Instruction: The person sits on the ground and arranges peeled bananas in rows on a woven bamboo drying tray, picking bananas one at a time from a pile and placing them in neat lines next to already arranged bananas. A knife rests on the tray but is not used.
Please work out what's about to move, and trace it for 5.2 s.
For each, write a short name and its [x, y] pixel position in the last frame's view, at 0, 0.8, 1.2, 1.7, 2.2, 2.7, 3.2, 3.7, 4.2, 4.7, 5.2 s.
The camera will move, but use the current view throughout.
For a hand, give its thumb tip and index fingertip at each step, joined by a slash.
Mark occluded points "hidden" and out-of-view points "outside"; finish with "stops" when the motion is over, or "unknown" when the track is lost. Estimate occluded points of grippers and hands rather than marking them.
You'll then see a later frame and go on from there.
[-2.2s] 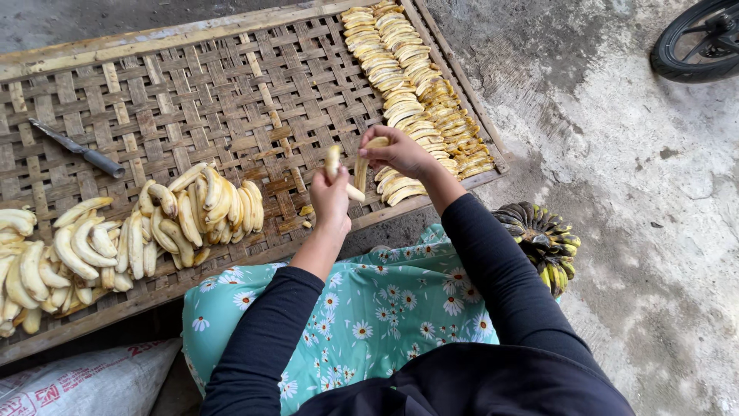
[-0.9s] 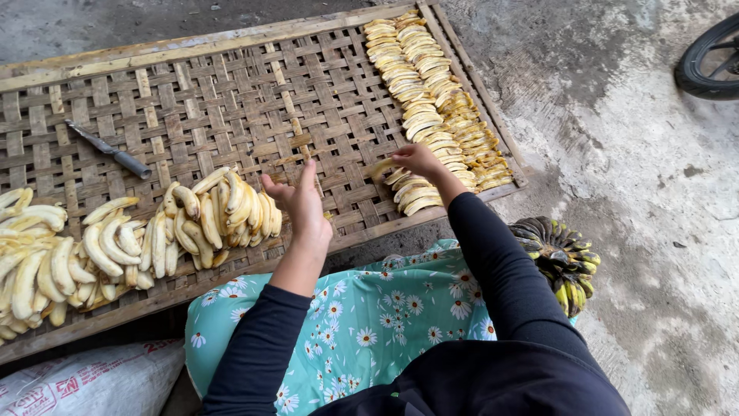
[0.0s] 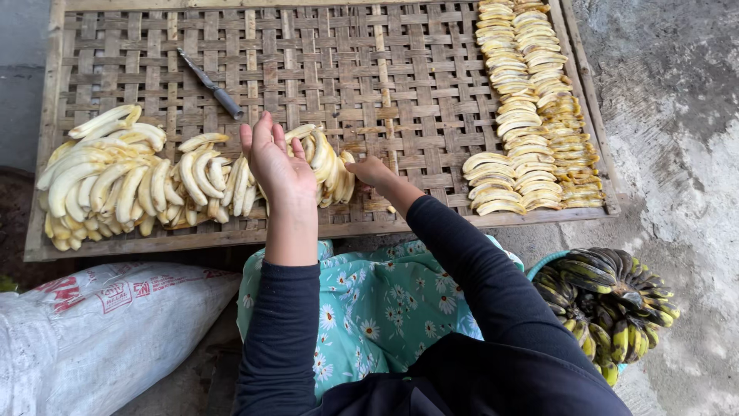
peeled banana slice: hidden hidden hidden [425, 118] [472, 129] [465, 156] [468, 153] hidden hidden hidden hidden
handful of banana slices: [345, 173] [351, 166] [368, 138] [375, 141] [394, 134] [420, 138] [442, 118] [453, 149] [423, 125] [456, 150] [434, 147]
left hand: [264, 117]/[243, 122] [283, 122]/[266, 114] [363, 116]/[355, 128] [387, 115]/[378, 116] [391, 114]/[393, 115] [424, 119]/[423, 120] [448, 111]/[446, 111] [464, 153]/[451, 154] [443, 130]/[434, 131] [475, 155]/[458, 154] [443, 117]/[439, 124]
right hand: [340, 163]/[349, 176] [337, 159]/[340, 166] [356, 143]/[357, 130] [421, 122]/[433, 113] [484, 114]/[482, 112] [476, 146]/[471, 142] [448, 120]/[441, 103] [461, 143]/[454, 137] [480, 146]/[477, 140] [475, 153]/[473, 140] [463, 125]/[457, 120]

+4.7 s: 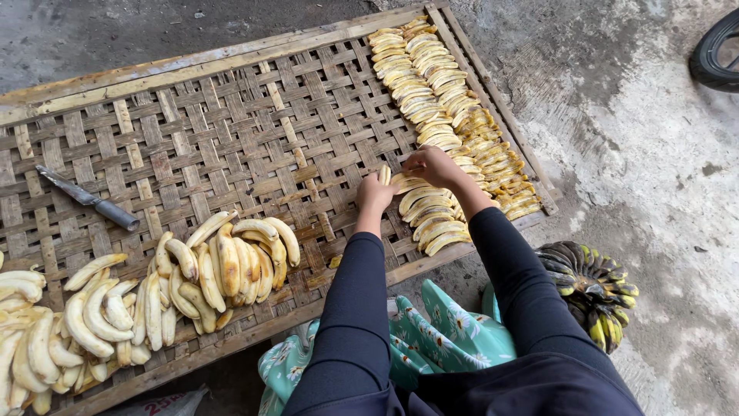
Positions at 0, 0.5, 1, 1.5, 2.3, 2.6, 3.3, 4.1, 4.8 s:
handful of banana slices: [385, 176] [361, 180] [363, 178] [377, 169] [391, 168] [403, 157] hidden hidden hidden
peeled banana slice: hidden [379, 156] [394, 170] [402, 171] [402, 171] [402, 171] hidden hidden hidden
split peeled banana: hidden hidden hidden [285, 239] [285, 239] [291, 233] [318, 157] [333, 147] [392, 140]
left hand: [403, 176]/[388, 178] [361, 149]/[359, 155] [365, 158]/[361, 147] [380, 164]/[370, 152] [210, 103]/[201, 95] [111, 61]/[106, 57] [337, 151]/[339, 147] [334, 135]/[337, 136] [243, 128]/[232, 124]
right hand: [403, 173]/[398, 161] [383, 151]/[376, 147] [392, 159]/[390, 155] [394, 155]/[389, 146] [387, 160]/[379, 149] [289, 236]/[286, 210] [320, 149]/[322, 145] [384, 142]/[383, 135] [403, 128]/[400, 123]

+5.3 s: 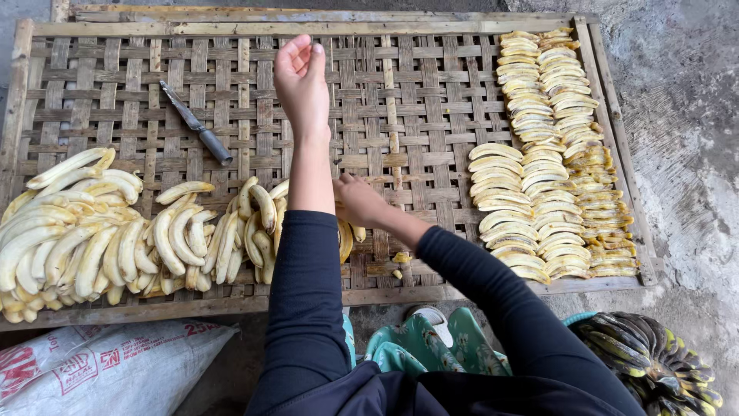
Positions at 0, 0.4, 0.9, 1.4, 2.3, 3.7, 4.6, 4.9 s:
split peeled banana: [343, 199] [377, 161] [405, 140] [410, 138] [487, 131] [497, 133] hidden hidden
peeled banana slice: hidden hidden [456, 134] [487, 141] [495, 142] [495, 142] hidden hidden
split peeled banana: [361, 215] [361, 215] [361, 215] [361, 215] [361, 215] [417, 141] [416, 118] [428, 108]
left hand: [317, 45]/[310, 39] [369, 88]/[364, 86] [414, 131]/[415, 135] [414, 131]/[417, 131] [350, 79]/[337, 73] [424, 154]/[424, 146] [417, 119]/[415, 119] [421, 117]/[417, 118]
right hand: [326, 205]/[326, 183] [370, 167]/[371, 161] [447, 134]/[452, 127] [492, 137]/[483, 128] [491, 121]/[483, 117] [408, 153]/[412, 137] [480, 118]/[479, 114] [434, 113]/[431, 107]

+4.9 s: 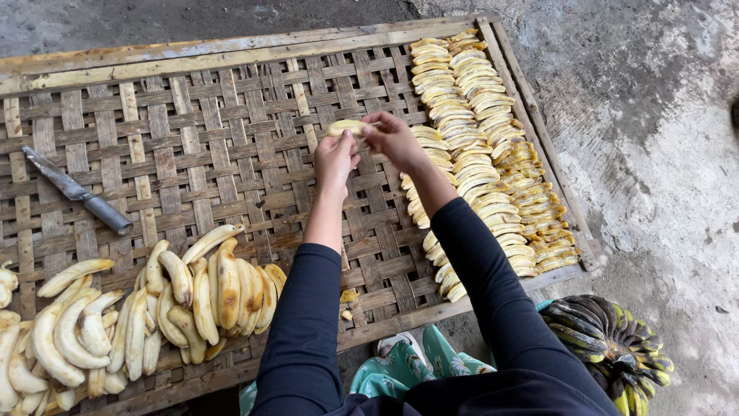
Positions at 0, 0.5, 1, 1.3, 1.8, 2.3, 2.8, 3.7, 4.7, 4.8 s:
split peeled banana: [346, 127] [403, 126] [408, 122] [408, 122] [408, 122] [408, 122] hidden hidden hidden hidden
split peeled banana: [212, 240] [212, 240] [210, 238] [212, 240] [231, 146] [318, 161] [301, 147] [398, 108] stops
left hand: [348, 132]/[345, 133] [256, 99]/[247, 95] [21, 72]/[24, 72] [14, 80]/[18, 86] [240, 120]/[236, 131] [331, 143]/[317, 136] [265, 109]/[280, 103] [178, 88]/[143, 95] [247, 135]/[212, 117] [254, 183]/[212, 168]
right hand: [360, 127]/[356, 121] [411, 114]/[410, 111] [243, 240]/[222, 218] [254, 245]/[212, 228] [257, 148]/[257, 136] [326, 137]/[322, 131] [418, 106]/[413, 100] [413, 96]/[404, 93] [308, 309]/[298, 271] [313, 313]/[294, 285]

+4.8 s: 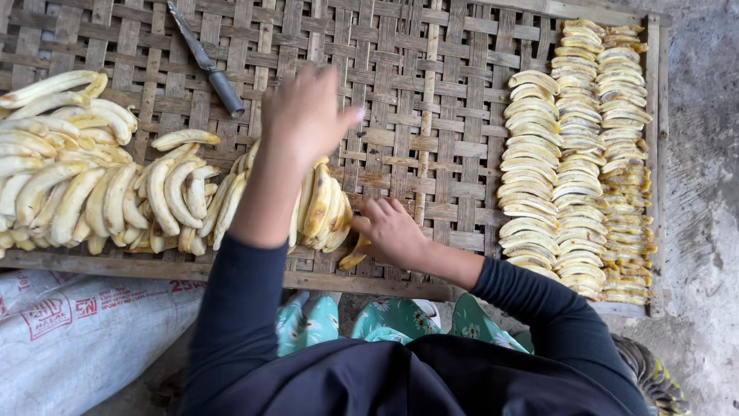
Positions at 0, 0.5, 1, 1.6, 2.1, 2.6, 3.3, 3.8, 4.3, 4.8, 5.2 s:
browned banana slice: [360, 245] [453, 145] [525, 68] [518, 78] [526, 70] stops
whole peeled banana: hidden [342, 180] [355, 191] [381, 162] [387, 169] [352, 178] [360, 167] stops
whole peeled banana: [279, 163] [279, 163] [279, 163] [279, 163] [279, 163] [279, 163] [306, 124] [323, 131] stops
peeled banana slice: hidden hidden hidden hidden hidden hidden hidden hidden [290, 140] [536, 48] [522, 72]
handful of banana slices: hidden hidden hidden hidden hidden [264, 220] [278, 214] [282, 211] [266, 204] [265, 204] [218, 222]
left hand: [361, 112]/[326, 82] [332, 192]/[321, 163] [337, 214]/[338, 188] [366, 175]/[377, 160] [390, 183]/[379, 160] [267, 168]/[245, 153] [295, 254]/[265, 219] [283, 241]/[266, 224] [265, 216]/[242, 196] [264, 221]/[252, 198] [229, 223]/[214, 203]
right hand: [360, 255]/[352, 223] [374, 253]/[360, 243] [535, 62]/[533, 54] [537, 95]/[546, 89] [400, 174]/[387, 146] [338, 158]/[345, 127] [317, 135]/[318, 109] [293, 200]/[263, 179] [305, 150]/[293, 137] [538, 54]/[544, 49] [526, 65]/[524, 61]

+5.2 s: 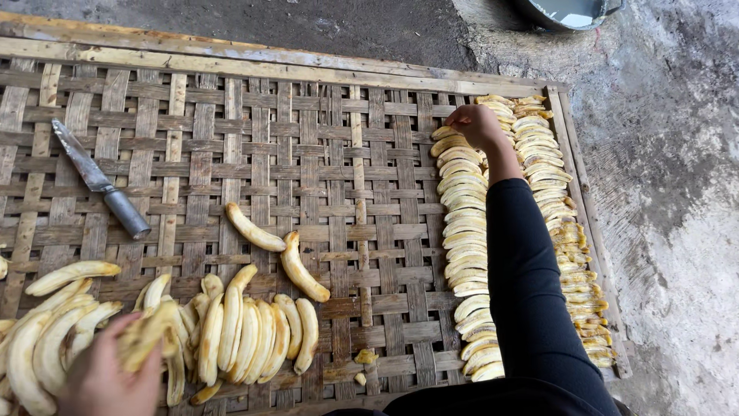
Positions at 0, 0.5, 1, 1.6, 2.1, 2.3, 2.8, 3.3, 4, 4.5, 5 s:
handful of banana slices: [148, 332] [315, 179] [371, 160] [325, 146] [338, 149] [329, 157] [342, 146] [345, 171] [340, 169] [348, 167] [335, 170]
peeled banana slice: hidden hidden hidden hidden hidden [374, 129] [433, 120] [448, 115] [448, 115] hidden hidden
peeled banana slice: hidden hidden hidden hidden hidden hidden hidden [372, 124] [430, 111] [439, 110] [439, 110]
peeled banana slice: hidden hidden hidden hidden hidden hidden hidden hidden hidden [362, 152] [429, 101]
left hand: [157, 337]/[136, 317] [329, 172]/[329, 159] [386, 152]/[373, 135] [329, 132]/[317, 125] [345, 139]/[332, 131] [332, 137]/[332, 138] [341, 135]/[343, 125] [362, 154]/[353, 150] [352, 159]/[349, 147] [366, 161]/[358, 149] [354, 156]/[345, 150]
right hand: [451, 125]/[448, 122] [402, 152]/[383, 144] [392, 165]/[396, 155] [440, 112]/[438, 107] [381, 150]/[375, 139] [389, 119]/[384, 115] [440, 112]/[443, 105] [385, 116]/[380, 110] [437, 106]/[436, 100] [396, 134]/[389, 120] [437, 91]/[441, 88]

